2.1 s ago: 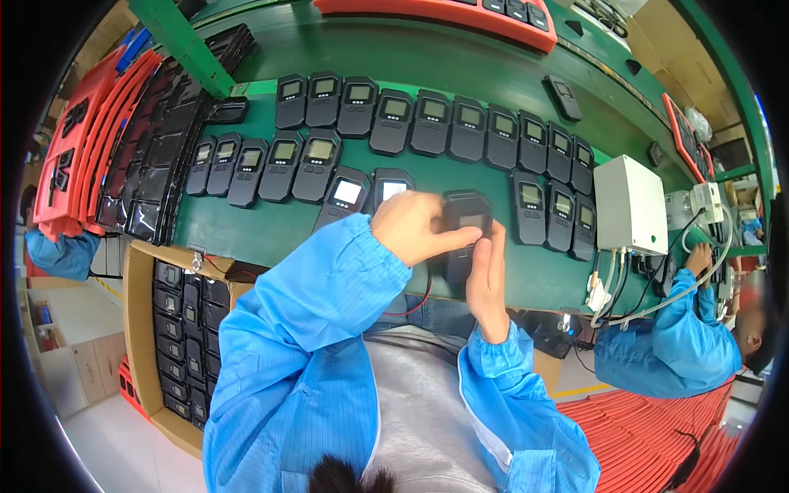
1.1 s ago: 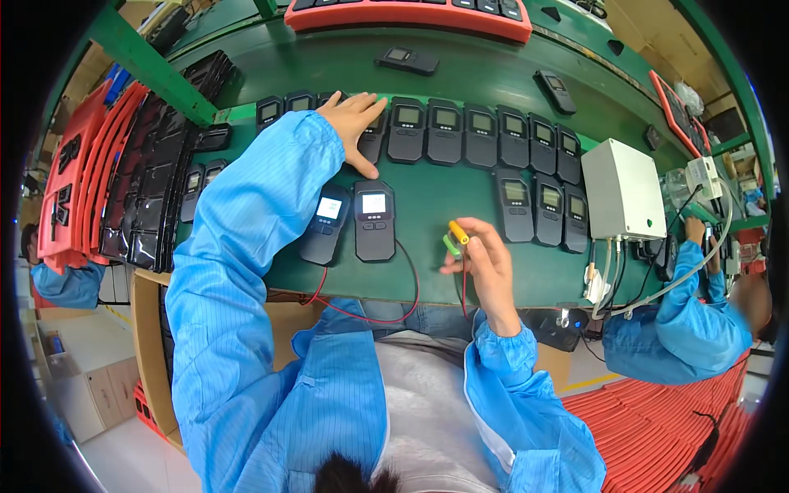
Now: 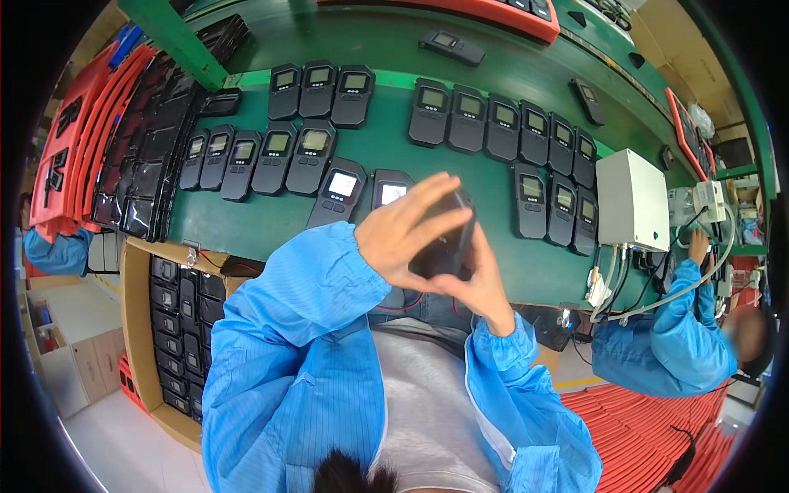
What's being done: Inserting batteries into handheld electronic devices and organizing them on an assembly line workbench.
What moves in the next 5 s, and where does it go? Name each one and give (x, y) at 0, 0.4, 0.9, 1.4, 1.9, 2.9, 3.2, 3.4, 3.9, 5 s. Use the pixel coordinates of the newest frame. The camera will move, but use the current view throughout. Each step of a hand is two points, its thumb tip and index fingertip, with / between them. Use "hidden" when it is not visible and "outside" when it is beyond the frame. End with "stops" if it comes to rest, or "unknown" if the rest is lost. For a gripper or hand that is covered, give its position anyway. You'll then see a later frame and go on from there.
black handheld device: (444, 237) (458, 246) (443, 239) (446, 246) (445, 245) (489, 224) (490, 219) (488, 213) (480, 208) (482, 206)
black handheld device: (338, 196) (338, 196) (338, 196) (338, 196) (338, 196) (338, 196) (338, 196) (338, 196) (363, 191) (367, 193)
black handheld device: (284, 92) (284, 92) (284, 92) (284, 92) (284, 92) (322, 91) stops
black handheld device: (317, 89) (317, 89) (317, 89) (317, 89) (317, 89) (360, 94) stops
black handheld device: (353, 96) (353, 96) (353, 96) (353, 96) (353, 96) (396, 102) stops
left hand: (437, 284)/(469, 209) (446, 285)/(481, 235) (442, 274)/(463, 249) (453, 267)/(471, 243) (451, 272)/(471, 249) (393, 138)/(387, 84) (375, 145)/(374, 93) (357, 236)/(366, 176) (403, 252)/(411, 197) (399, 219)/(400, 194)
right hand: (444, 264)/(454, 234) (441, 278)/(465, 230) (431, 267)/(437, 247) (433, 262)/(445, 235) (432, 265)/(439, 249) (488, 228)/(482, 209) (486, 226)/(493, 197) (478, 227)/(508, 191) (491, 221)/(517, 193) (484, 217)/(488, 200)

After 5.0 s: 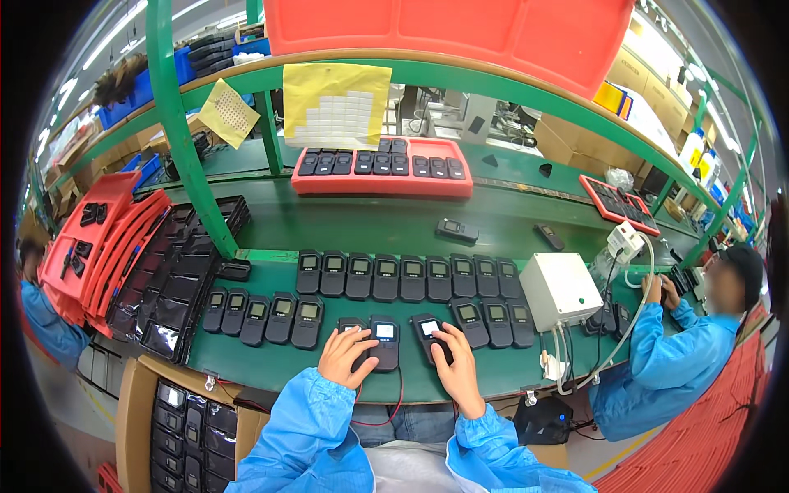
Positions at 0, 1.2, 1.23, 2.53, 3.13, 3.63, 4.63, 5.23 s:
black handheld device: (385, 343) (385, 343) (385, 343) (384, 351) (405, 359) (381, 230) (415, 242) (415, 242)
black handheld device: (308, 271) (308, 271) (308, 271) (308, 271) (308, 271) (308, 271) (380, 327) (403, 338)
left hand: (375, 360)/(373, 343) (384, 373)/(379, 345) (383, 375)/(380, 346) (365, 372)/(357, 349) (403, 368)/(386, 354) (379, 213)/(368, 215) (362, 353)/(365, 294) (393, 363)/(394, 299)
right hand: (437, 347)/(438, 334) (445, 347)/(443, 336) (446, 345)/(445, 334) (384, 365)/(395, 330) (385, 392)/(386, 368) (392, 380)/(388, 355) (384, 371)/(384, 355) (385, 368)/(389, 345)

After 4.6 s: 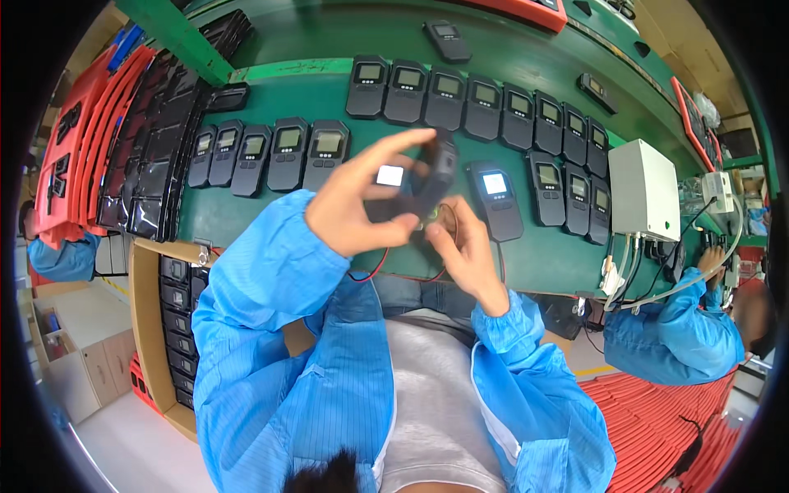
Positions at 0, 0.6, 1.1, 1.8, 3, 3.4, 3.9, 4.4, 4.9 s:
black handheld device: (387, 189) (387, 189) (387, 189) (387, 189) (419, 207) (460, 194) (430, 17) (458, 33) (458, 33)
black handheld device: (434, 174) (464, 194) (455, 171) (444, 177) stops
black handheld device: (367, 86) (367, 86) (367, 86) (367, 86) (367, 86) (367, 86) (359, 96) (353, 104) (451, 186)
yellow and green wired batteries: hidden hidden hidden hidden hidden hidden (418, 254) (437, 239) hidden
left hand: (404, 214)/(418, 123) (447, 236)/(464, 138) (430, 163)/(432, 107) (420, 156)/(421, 118) (404, 254)/(371, 159) (411, 255)/(405, 156) (426, 28)/(409, 6) (368, 91)/(358, 56) (434, 222)/(470, 134)
right hand: (426, 231)/(429, 207) (431, 234)/(440, 199) (461, 178)/(437, 171) (451, 184)/(451, 154) (416, 256)/(415, 210) (421, 258)/(418, 215) (433, 272)/(416, 238) (458, 244)/(429, 220) (444, 229)/(451, 203)

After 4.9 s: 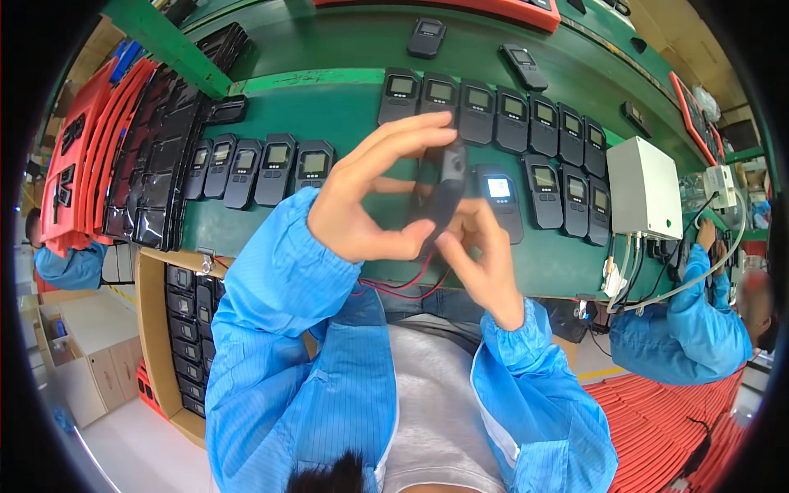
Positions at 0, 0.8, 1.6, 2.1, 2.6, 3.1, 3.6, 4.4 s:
black handheld device: (441, 191) (432, 222) (424, 209) (428, 198) (378, 185) stops
stack of black handheld devices: hidden hidden hidden hidden hidden hidden (226, 298) (197, 300)
left hand: (422, 228)/(452, 139) (438, 271)/(427, 158) (440, 230)/(408, 144) (424, 232)/(390, 138) (373, 200)/(347, 151) (208, 249)/(197, 234) (230, 299)/(214, 289) (207, 305)/(189, 291)
right hand: (437, 235)/(443, 208) (409, 283)/(401, 245) (412, 256)/(406, 238) (417, 249)/(409, 218) (507, 214)/(503, 198) (452, 236)/(446, 226) (443, 239)/(437, 230) (434, 242)/(430, 231)

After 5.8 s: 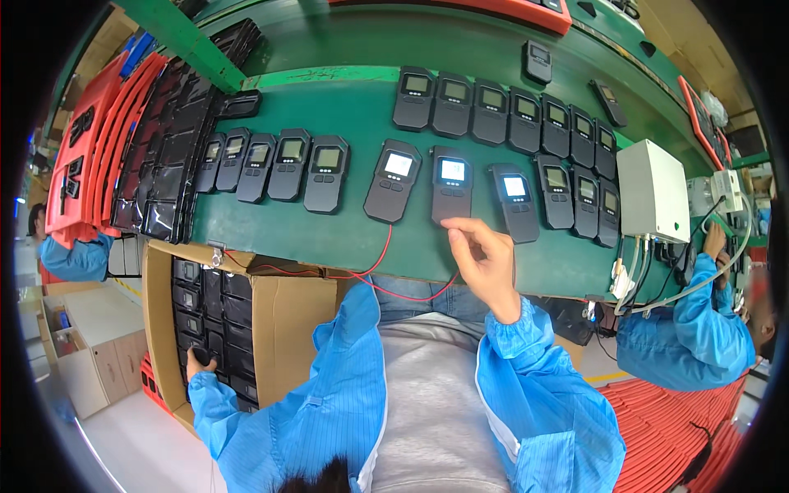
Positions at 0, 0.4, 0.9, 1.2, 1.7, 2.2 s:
stack of black handheld devices: (201, 355) (210, 345) (195, 358) (212, 390) (216, 394) (196, 256)
left hand: (215, 360)/(192, 344) (223, 355)/(199, 337) (208, 362)/(184, 348) (221, 399)/(199, 386) (226, 400)/(202, 387) (207, 256)/(180, 226)

